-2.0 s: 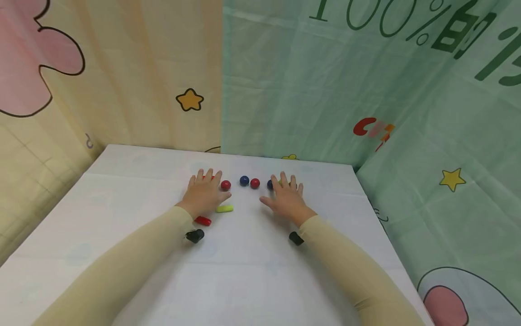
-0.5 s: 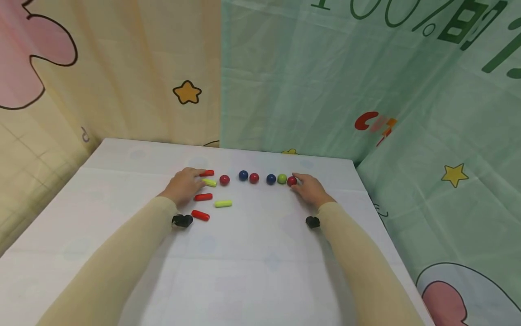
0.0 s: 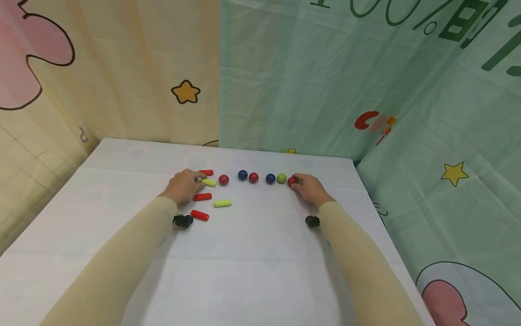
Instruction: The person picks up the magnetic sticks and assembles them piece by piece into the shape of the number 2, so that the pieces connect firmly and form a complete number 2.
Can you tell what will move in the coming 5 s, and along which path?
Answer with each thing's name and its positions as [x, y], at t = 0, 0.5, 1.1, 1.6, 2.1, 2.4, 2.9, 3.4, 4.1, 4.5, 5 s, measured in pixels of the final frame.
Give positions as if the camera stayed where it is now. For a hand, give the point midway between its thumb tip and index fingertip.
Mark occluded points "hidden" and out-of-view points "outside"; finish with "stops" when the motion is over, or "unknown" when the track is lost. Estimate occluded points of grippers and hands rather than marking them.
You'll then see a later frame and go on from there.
yellow-green magnetic stick: [208, 183] [208, 183] [205, 183] [216, 183] [224, 186] [230, 187] [239, 187] [248, 190] [256, 192] stops
red magnetic ball: [292, 182] [294, 184] [292, 188] [285, 191] [279, 191] [276, 191] [273, 191] [270, 193] stops
left hand: [202, 183] [201, 185] [199, 185] [210, 187] [219, 188] [225, 188] [234, 189] [242, 191] [251, 193] stops
right hand: [292, 180] [293, 183] [291, 188] [282, 191] [276, 191] [272, 191] [269, 192] [266, 193] stops

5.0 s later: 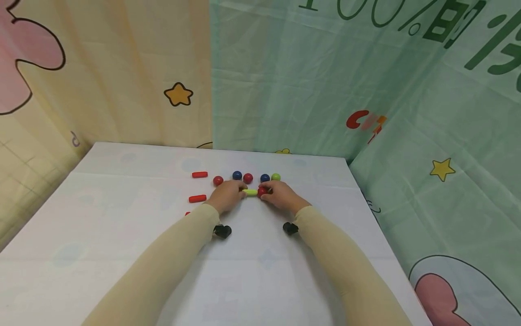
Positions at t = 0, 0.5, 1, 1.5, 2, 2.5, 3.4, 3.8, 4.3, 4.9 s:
yellow-green magnetic stick: [251, 192] [256, 192] [263, 191] stops
red magnetic ball: [262, 193] [269, 192] [276, 191] stops
red magnetic ball: [218, 181] [218, 181] [218, 181] [219, 182] [219, 182] [218, 182] [221, 184] [231, 187] [241, 191] [252, 191]
left hand: [245, 193] [234, 180] [221, 177] [218, 182] [217, 182] [217, 182] [220, 184] [230, 188] [241, 191] [252, 192]
right hand: [258, 193] [264, 192] [272, 191] stops

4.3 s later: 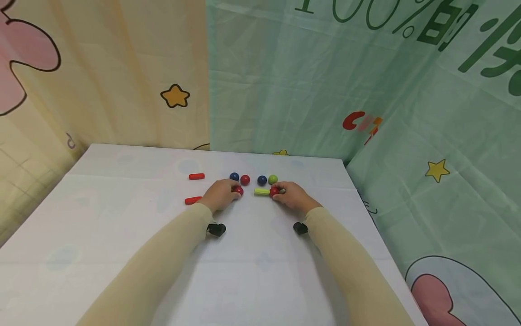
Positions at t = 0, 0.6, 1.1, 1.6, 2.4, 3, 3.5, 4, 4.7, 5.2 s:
red magnetic ball: [238, 192] [249, 193] [250, 193] [249, 193] stops
left hand: [238, 192] [250, 193] [249, 192] [249, 193] [237, 187] [194, 178] [191, 182] [191, 182] [189, 177] [197, 176]

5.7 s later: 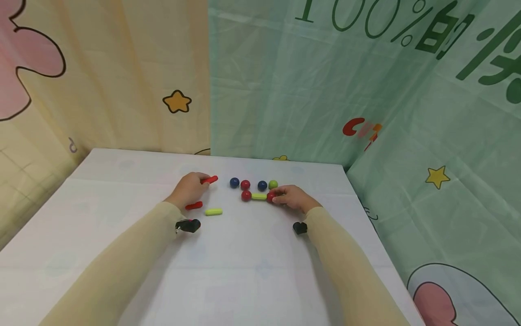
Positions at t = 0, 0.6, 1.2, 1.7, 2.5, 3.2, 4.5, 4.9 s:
red magnetic stick: [210, 180] [233, 192] [251, 201] [263, 204] [267, 203] [269, 204] [272, 206] [272, 208]
left hand: [206, 182] [229, 194] [249, 205] [260, 207] [263, 209] [268, 213] [271, 215] [268, 211]

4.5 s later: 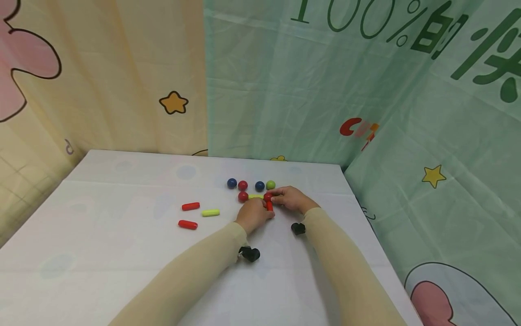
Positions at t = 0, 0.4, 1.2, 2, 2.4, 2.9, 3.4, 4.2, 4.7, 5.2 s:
blue magnetic ball: [232, 184] [232, 184] [232, 184] [232, 184] [232, 184] [232, 183] [231, 184] [222, 191] [231, 200] [250, 215]
left hand: [269, 215] [265, 211] [220, 189] [217, 186] [224, 184] [229, 183] [230, 183] [221, 191] [231, 201] [249, 216]

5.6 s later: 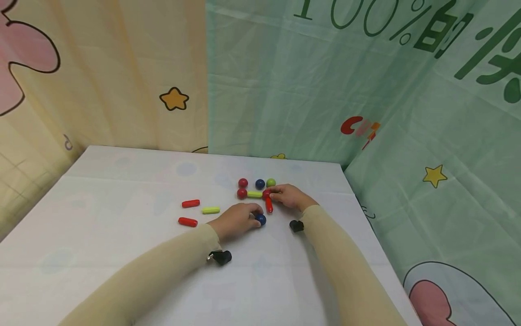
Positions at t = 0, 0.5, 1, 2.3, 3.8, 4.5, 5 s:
blue magnetic ball: [260, 220] [265, 221] [267, 220] stops
left hand: [260, 221] [265, 223] [267, 221] [270, 217] [271, 217] [271, 217] [251, 210]

